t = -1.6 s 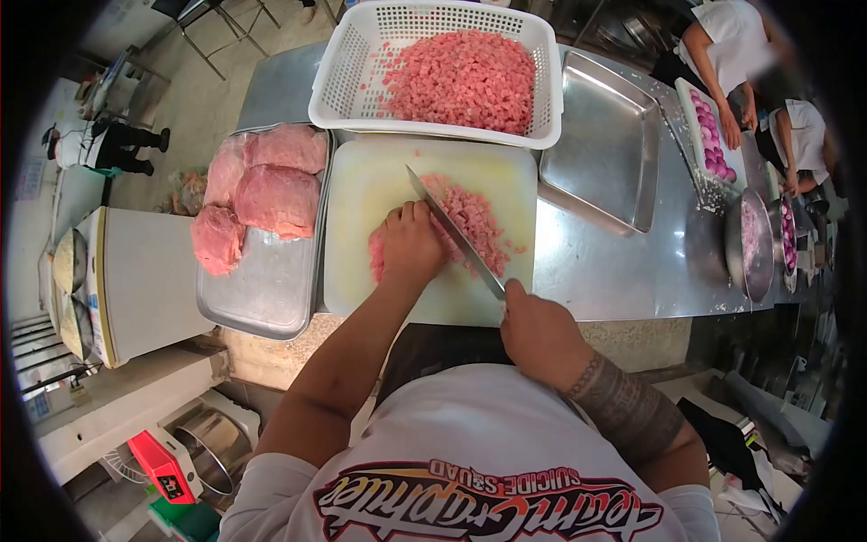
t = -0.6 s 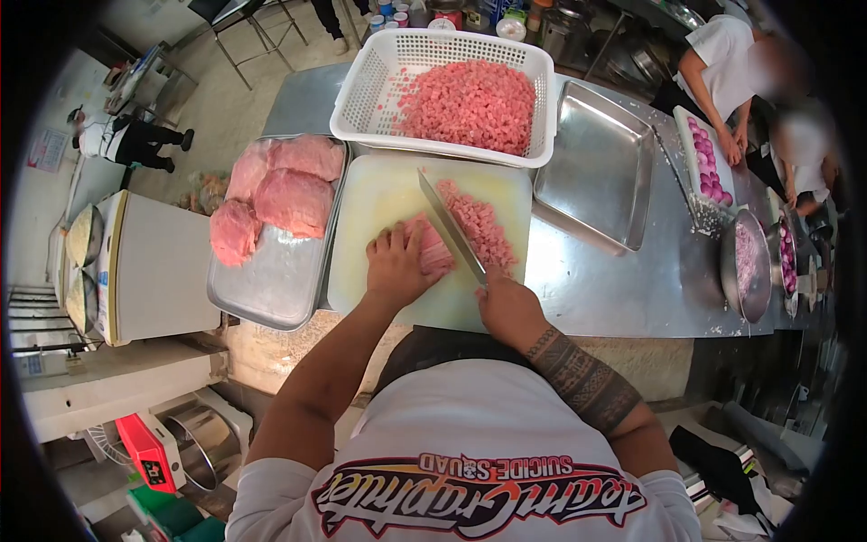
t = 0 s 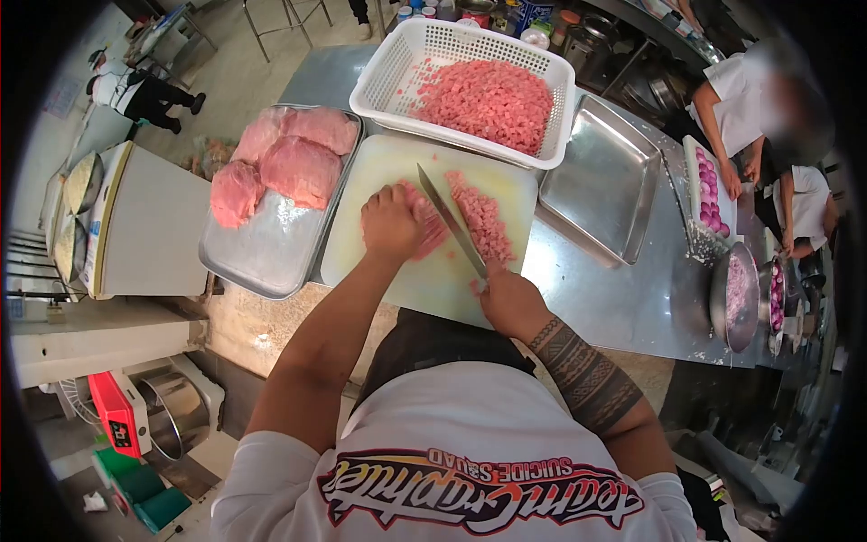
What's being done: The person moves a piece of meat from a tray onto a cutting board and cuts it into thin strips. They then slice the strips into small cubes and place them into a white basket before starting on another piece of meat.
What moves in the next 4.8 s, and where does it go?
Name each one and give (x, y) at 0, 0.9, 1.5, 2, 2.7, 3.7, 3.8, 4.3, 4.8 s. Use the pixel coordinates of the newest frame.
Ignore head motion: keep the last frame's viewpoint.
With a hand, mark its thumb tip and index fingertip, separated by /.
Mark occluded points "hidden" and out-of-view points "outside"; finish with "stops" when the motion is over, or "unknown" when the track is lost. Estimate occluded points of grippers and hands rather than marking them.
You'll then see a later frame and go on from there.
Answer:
steel cleaver: (455, 226) (451, 221) (432, 205) (433, 204) hidden (445, 205) (445, 213) (407, 183) (457, 210)
left hand: (423, 206)/(400, 184) (426, 203)/(413, 190) (413, 209)/(412, 194) (414, 210)/(411, 191) (412, 210)/(410, 197) (408, 213)/(410, 198) (409, 213)/(410, 197) (409, 213)/(407, 196) (405, 214)/(404, 201)
right hand: (484, 285)/(494, 275) (481, 283)/(492, 272) (473, 268)/(475, 256) (473, 269)/(474, 258) unknown

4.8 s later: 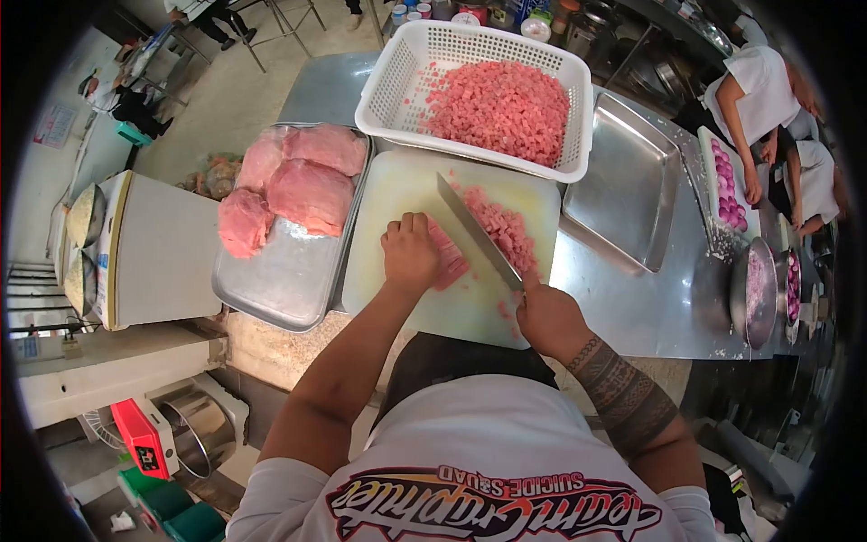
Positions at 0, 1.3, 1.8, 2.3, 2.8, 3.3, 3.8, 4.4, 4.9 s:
steel cleaver: (481, 234) (459, 249) (423, 214) (460, 240) (425, 224) (446, 248) (460, 265) (417, 225) (467, 243)
bunch of raw meat strips: (439, 255) (438, 258) (436, 261) (432, 259) (431, 259) (433, 259) (433, 260) (429, 258) (422, 262)
left hand: (425, 238)/(423, 224) (424, 239)/(418, 223) (427, 242)/(418, 225) (416, 240)/(413, 227) (420, 243)/(414, 224) (419, 240)/(413, 218) (413, 243)/(413, 224) (428, 248)/(413, 234) (400, 228)/(397, 218)
right hand: (518, 304)/(528, 294) (517, 322)/(516, 307) (468, 277)/(466, 256) (504, 301)/(508, 283) (472, 290)/(470, 273) (493, 318)/(493, 301) (512, 341)/(515, 323) (464, 288)/(461, 268) (508, 308)/(510, 289)

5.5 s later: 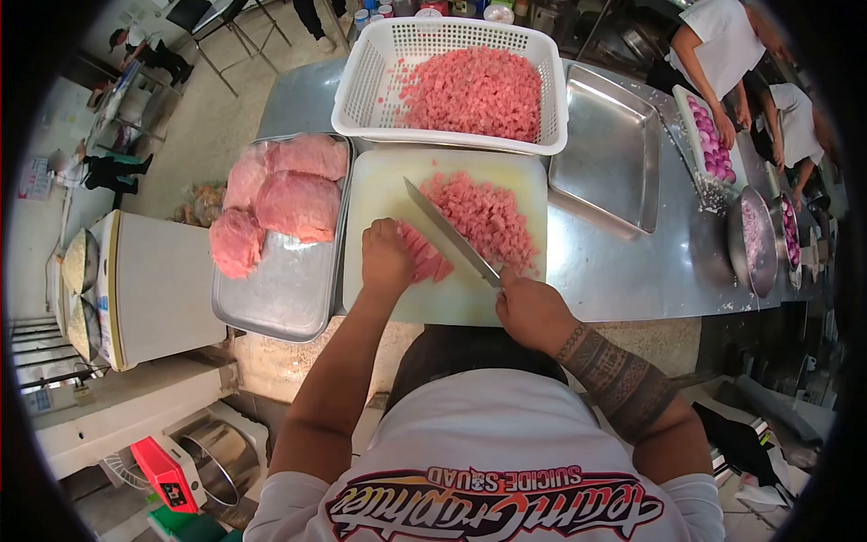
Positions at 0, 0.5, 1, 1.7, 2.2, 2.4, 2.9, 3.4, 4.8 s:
steel cleaver: (455, 234) (404, 223) (439, 255) (432, 259) (420, 234) (428, 265) (412, 247) (440, 235) (425, 235)
bunch of raw meat strips: (420, 253) (420, 255) (417, 256) (413, 257) (406, 259) (407, 259) (401, 260) (420, 237) (417, 237)
left hand: (402, 235)/(398, 227) (416, 242)/(402, 229) (399, 245)/(397, 230) (393, 248)/(392, 235) (387, 249)/(387, 236) (392, 250)/(390, 238) (429, 277)/(392, 235) (445, 253)/(410, 206) (408, 225)/(405, 213)
right hand: (505, 298)/(509, 285) (456, 276)/(455, 260) (505, 322)/(503, 302) (496, 329)/(493, 310) (470, 292)/(473, 277) (491, 336)/(488, 315) (462, 307)/(464, 288) (483, 302)/(487, 289) (463, 308)/(467, 292)

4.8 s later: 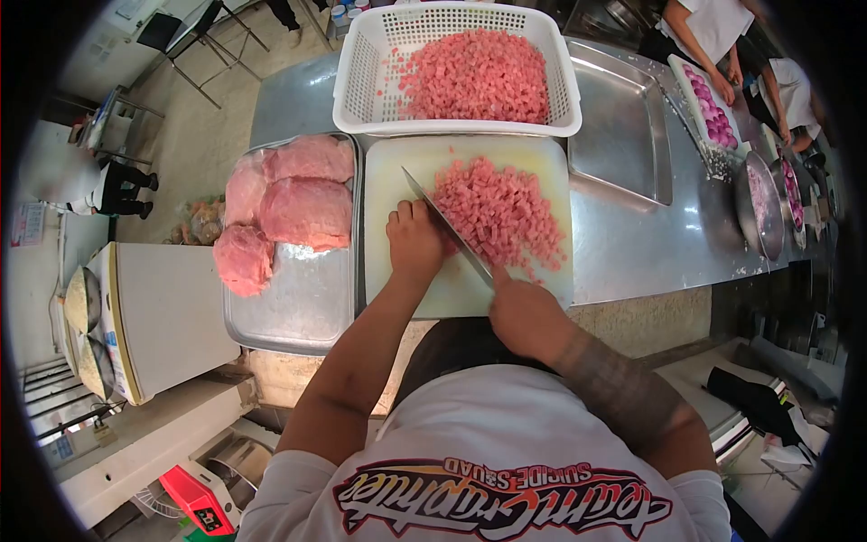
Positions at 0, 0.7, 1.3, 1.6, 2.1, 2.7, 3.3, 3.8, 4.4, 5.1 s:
steel cleaver: (451, 230) (457, 244) (447, 241) (415, 195) (409, 193) (432, 244) (427, 239) (418, 236) (413, 213) (441, 242)
bunch of raw meat strips: (439, 232) (438, 235) (433, 236) (433, 236) (431, 245) (431, 254) (430, 255) (426, 258) hidden hidden
left hand: (429, 221)/(423, 208) (423, 222)/(420, 211) (418, 226)/(418, 214) (421, 227)/(416, 212) (422, 235)/(421, 225) (422, 251)/(423, 246) (423, 250)/(422, 251) (420, 257)/(419, 254) (440, 259)/(428, 258) (463, 280)/(452, 243)
right hand: (499, 302)/(501, 285) (505, 317)/(511, 301) (493, 314)/(497, 296) (458, 260)/(463, 248) (451, 255)/(455, 245) (478, 306)/(481, 290) (470, 302)/(472, 286) (460, 296)/(467, 282) (457, 278)/(466, 262) (518, 270)/(520, 251)

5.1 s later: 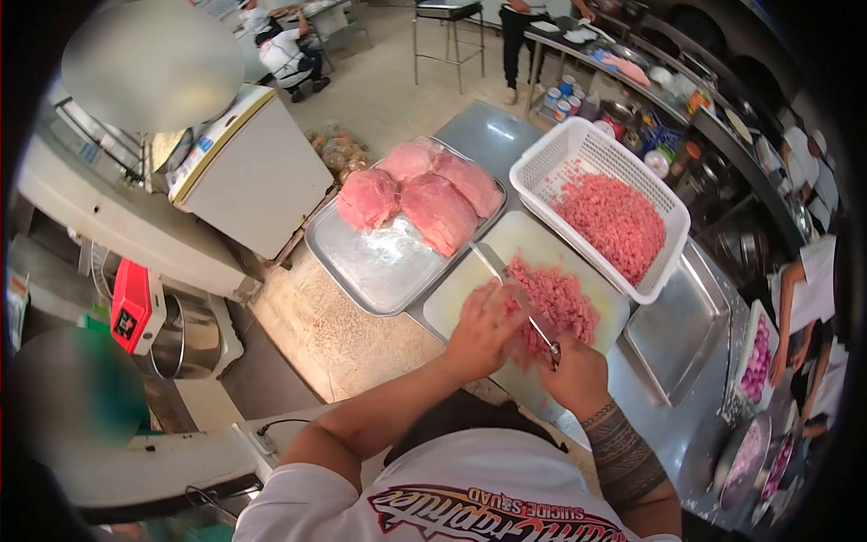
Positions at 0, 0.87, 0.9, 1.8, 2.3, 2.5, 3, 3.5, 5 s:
steel cleaver: (519, 301) (601, 364) (599, 359) (603, 357) (617, 373) (618, 373) (589, 343) (579, 352) (554, 322)
pile of diced meat: (553, 309) (554, 322) (555, 324) (555, 322) (558, 324) (546, 320) (550, 316) (562, 312) (526, 317)
left hand: (512, 334)/(529, 303) (545, 281)/(549, 250) (550, 288)/(555, 257) (574, 252)/(568, 228) (571, 349)/(583, 298) (553, 428)/(579, 384) (584, 371)/(591, 328) (589, 374)/(600, 333) (508, 269)/(514, 244)
right hand: (550, 356)/(560, 346) (582, 426)/(597, 416) (581, 421)/(596, 412) (589, 413)/(598, 411) (612, 421)/(613, 418) (614, 423)/(615, 417) (573, 392)/(574, 383) (562, 397)/(561, 387) (551, 379)/(559, 375)

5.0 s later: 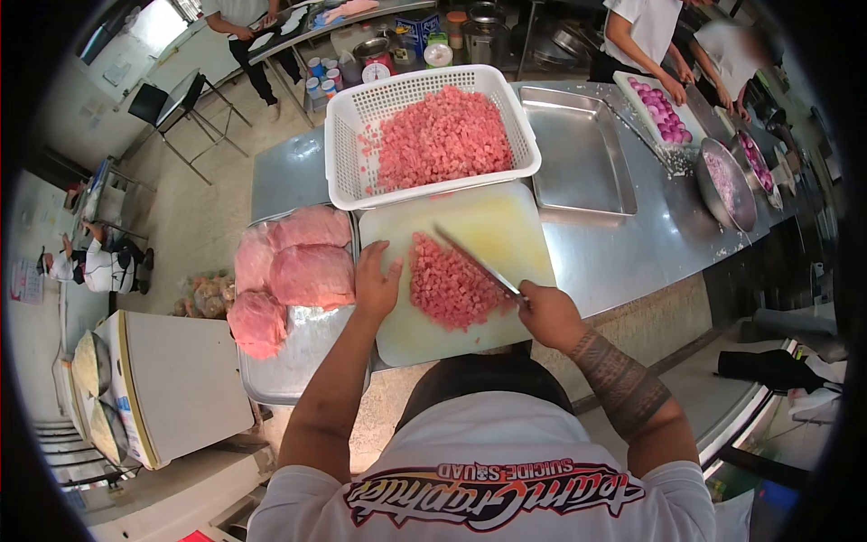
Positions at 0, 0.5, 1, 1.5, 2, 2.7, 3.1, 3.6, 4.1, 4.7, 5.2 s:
steel cleaver: (480, 263) (511, 287) (471, 283) (509, 236) (516, 242) (434, 208) (439, 207) (523, 246) (481, 259) (525, 231) (572, 275)
pile of diced meat: (455, 283) (460, 280) (453, 275) (431, 256) (470, 272) (463, 271) (463, 271) (465, 269) (474, 263) (458, 110) hidden
left hand: (403, 263)/(387, 239) (498, 338)/(481, 283) (496, 321)/(479, 275) (473, 145)/(459, 111) (475, 277)/(466, 248) (429, 299)/(410, 285) (429, 300)/(413, 284) (455, 285)/(425, 255) (510, 295)/(484, 248) (460, 87)/(452, 86) (425, 136)/(415, 135)
right hand: (525, 304)/(526, 295) (517, 348)/(515, 333) (475, 351)/(474, 339) (541, 290)/(534, 283) (592, 263)/(577, 252) (495, 212)/(485, 199) (495, 207)/(488, 196) (572, 282)/(565, 273) (502, 323)/(499, 310) (559, 303)/(552, 288) (599, 330)/(597, 320)

